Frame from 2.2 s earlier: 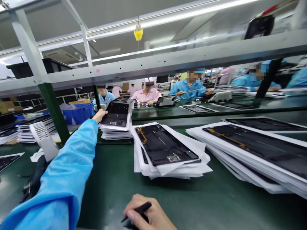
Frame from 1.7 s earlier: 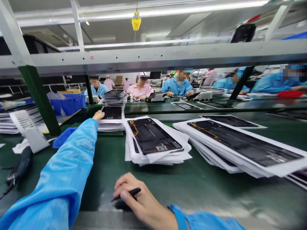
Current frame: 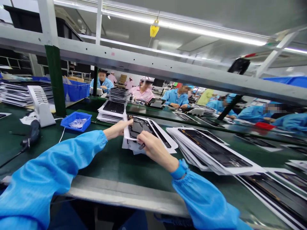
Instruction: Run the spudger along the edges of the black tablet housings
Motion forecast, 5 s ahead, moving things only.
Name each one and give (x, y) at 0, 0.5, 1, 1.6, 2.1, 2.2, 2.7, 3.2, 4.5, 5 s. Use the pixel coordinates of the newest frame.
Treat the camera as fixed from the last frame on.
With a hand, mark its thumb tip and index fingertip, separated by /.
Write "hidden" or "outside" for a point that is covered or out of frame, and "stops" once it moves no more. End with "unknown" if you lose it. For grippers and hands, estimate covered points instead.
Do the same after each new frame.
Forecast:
black spudger: (142, 146) (149, 190) (120, 199) (106, 203) (92, 195) (93, 195) (95, 193) (91, 202) (89, 207) (103, 183)
black tablet housing on white foam sheet: (141, 129) (111, 157) stops
right hand: (143, 138)/(140, 144) (138, 188)/(129, 184) (107, 193)/(101, 192) (102, 190)/(93, 183) (102, 181)/(92, 184) (100, 181)/(92, 187) (96, 179)/(91, 186) (94, 185)/(88, 180) (91, 189)/(85, 182) (96, 189)/(97, 164)

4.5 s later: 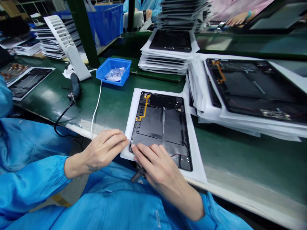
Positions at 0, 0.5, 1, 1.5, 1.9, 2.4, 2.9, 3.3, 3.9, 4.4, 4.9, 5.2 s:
black spudger: (139, 174) (159, 164) hidden hidden hidden hidden hidden (171, 190) (160, 189) (162, 156) (156, 157) (181, 166)
left hand: (122, 147)/(132, 142) (125, 151)/(130, 148) (134, 154)/(141, 133) (135, 152)/(142, 135) (136, 153)/(143, 137) (136, 152)/(142, 133) (130, 150)/(136, 129) (120, 147)/(131, 144) (121, 151)/(132, 146) (128, 154)/(139, 147) (125, 153)/(135, 149) (125, 153)/(135, 147)
right hand: (139, 157)/(132, 147) (150, 171)/(147, 135) (151, 151)/(133, 141) (147, 151)/(134, 145) (138, 150)/(135, 148) (137, 151)/(137, 150) (146, 150)/(136, 140) (156, 181)/(144, 162) (153, 167)/(144, 156) (147, 149)/(140, 150) (141, 149)/(135, 153) (159, 154)/(152, 158)

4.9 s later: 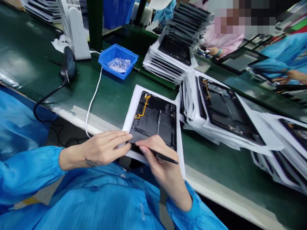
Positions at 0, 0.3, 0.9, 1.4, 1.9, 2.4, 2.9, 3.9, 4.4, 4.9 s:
black spudger: (156, 154) (177, 163) (148, 186) (164, 186) (171, 187) (163, 185) (160, 186) (183, 170) (188, 145) (223, 170)
black tablet housing on white foam sheet: (156, 123) (156, 123) (156, 123) (156, 123) (156, 123) (156, 123) (156, 123) (151, 120) (186, 24) (181, 43)
left hand: (123, 147)/(132, 144) (124, 148)/(132, 142) (141, 153)/(140, 149) (137, 149)/(142, 146) (124, 132)/(118, 133) (132, 145)/(123, 140) (126, 144)/(122, 139) (146, 112)/(138, 113) outside (203, 28)/(203, 16)
right hand: (141, 145)/(135, 149) (156, 151)/(150, 154) (147, 165)/(139, 161) (153, 165)/(146, 161) (155, 163)/(154, 158) (162, 166)/(150, 166) (160, 165)/(149, 166) (176, 165)/(158, 161) (184, 141)/(170, 141) (210, 157)/(196, 146)

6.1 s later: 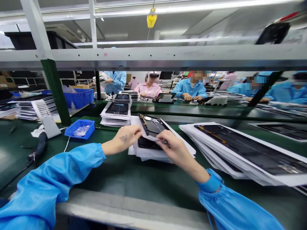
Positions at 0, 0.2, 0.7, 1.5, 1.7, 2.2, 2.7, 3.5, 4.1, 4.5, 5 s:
black spudger: (165, 142) (165, 143) (198, 223) (109, 229) (114, 223) (98, 224) (102, 215) outside (102, 207) hidden hidden
black tablet housing on white foam sheet: (156, 128) (156, 128) (113, 161) (115, 171) stops
left hand: (142, 133)/(141, 137) (143, 120)/(147, 132) (102, 147)/(105, 145) (91, 191)/(93, 193) (92, 191)/(91, 196) (93, 198)/(97, 191) (90, 196)/(90, 197) (84, 203)/(87, 202) (77, 215)/(88, 202) (87, 210)/(95, 182) (91, 211)/(98, 183)
right hand: (158, 139)/(158, 143) (158, 138)/(157, 142) (201, 216)/(160, 190) (101, 218)/(89, 210) (106, 212)/(96, 205) (98, 201)/(93, 209) (98, 198)/(93, 209) (96, 208)/(90, 205) (88, 222)/(95, 188) (103, 202)/(87, 194) (101, 205)/(87, 199)

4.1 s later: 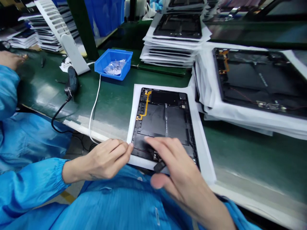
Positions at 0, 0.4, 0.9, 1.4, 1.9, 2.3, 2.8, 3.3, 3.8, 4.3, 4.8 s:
black spudger: (160, 165) hidden hidden hidden hidden (205, 193) (162, 200) (175, 165) (158, 160) (193, 179) (169, 203)
left hand: (125, 155)/(133, 147) (132, 152)/(140, 132) (136, 154)/(144, 133) (137, 154)/(144, 135) (137, 153)/(142, 134) (124, 144)/(132, 134) (124, 152)/(135, 149) (129, 155)/(140, 148) (128, 157)/(137, 151) (129, 153)/(136, 149) (145, 158)/(149, 152)
right hand: (146, 178)/(143, 140) (154, 154)/(133, 142) (149, 153)/(133, 145) (137, 155)/(138, 155) (137, 153)/(138, 154) (178, 165)/(173, 141) (146, 170)/(138, 160) (158, 157)/(148, 153) (143, 151)/(136, 155) (171, 163)/(161, 163) (157, 174)/(147, 166)

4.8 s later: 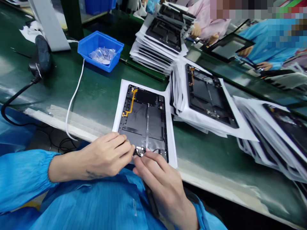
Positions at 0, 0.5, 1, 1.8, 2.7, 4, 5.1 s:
black spudger: (148, 192) (158, 185) (177, 178) (231, 120) (210, 125) (153, 182) (131, 164)
black tablet housing on white foam sheet: (144, 121) (144, 121) (143, 116) hidden (167, 27) stops
black tablet housing on white foam sheet: (209, 95) (209, 95) (209, 95) (209, 95) (215, 97) (143, 126) (146, 124)
left hand: (129, 154)/(132, 147) (114, 139)/(129, 139) (138, 102)/(133, 102) unknown
right hand: (139, 167)/(131, 161) (144, 166)/(135, 162) (158, 167)/(148, 159) (235, 115)/(222, 110) (219, 123)/(212, 125) (137, 165)/(131, 161) (135, 149)/(124, 144)

